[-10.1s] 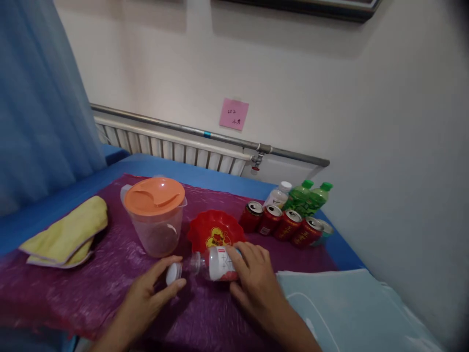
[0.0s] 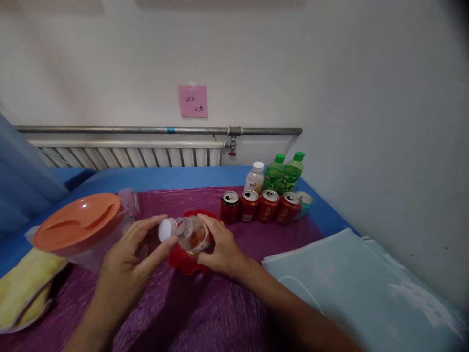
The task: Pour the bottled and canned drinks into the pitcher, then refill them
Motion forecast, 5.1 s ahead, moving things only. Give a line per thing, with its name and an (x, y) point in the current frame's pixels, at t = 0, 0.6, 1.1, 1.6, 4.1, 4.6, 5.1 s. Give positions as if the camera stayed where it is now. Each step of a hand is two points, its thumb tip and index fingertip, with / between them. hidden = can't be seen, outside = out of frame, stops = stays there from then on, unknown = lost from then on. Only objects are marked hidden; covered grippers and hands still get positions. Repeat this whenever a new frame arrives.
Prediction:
small clear bottle with white and red label: (193, 235) (192, 237) (210, 202) (224, 175) (237, 182) stops
white bottle cap: (168, 231) (174, 231) (202, 186) (219, 158) (240, 169) stops
left hand: (173, 237)/(164, 219) (183, 238)/(174, 223) unknown
right hand: (196, 253)/(194, 215) (196, 253)/(194, 218) (195, 247)/(207, 207) (206, 242)/(205, 220) (215, 233)/(208, 225) (214, 236)/(205, 229) (192, 258)/(168, 239)

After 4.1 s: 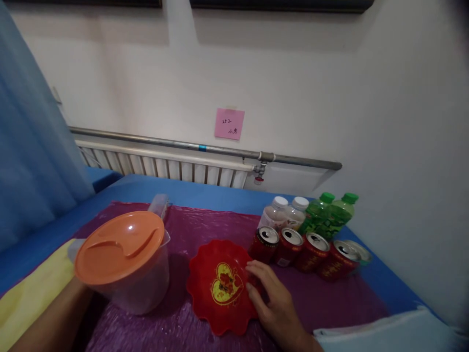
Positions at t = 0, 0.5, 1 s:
right hand: (252, 282)/(244, 269) (252, 287)/(243, 275) (258, 345)/(251, 328)

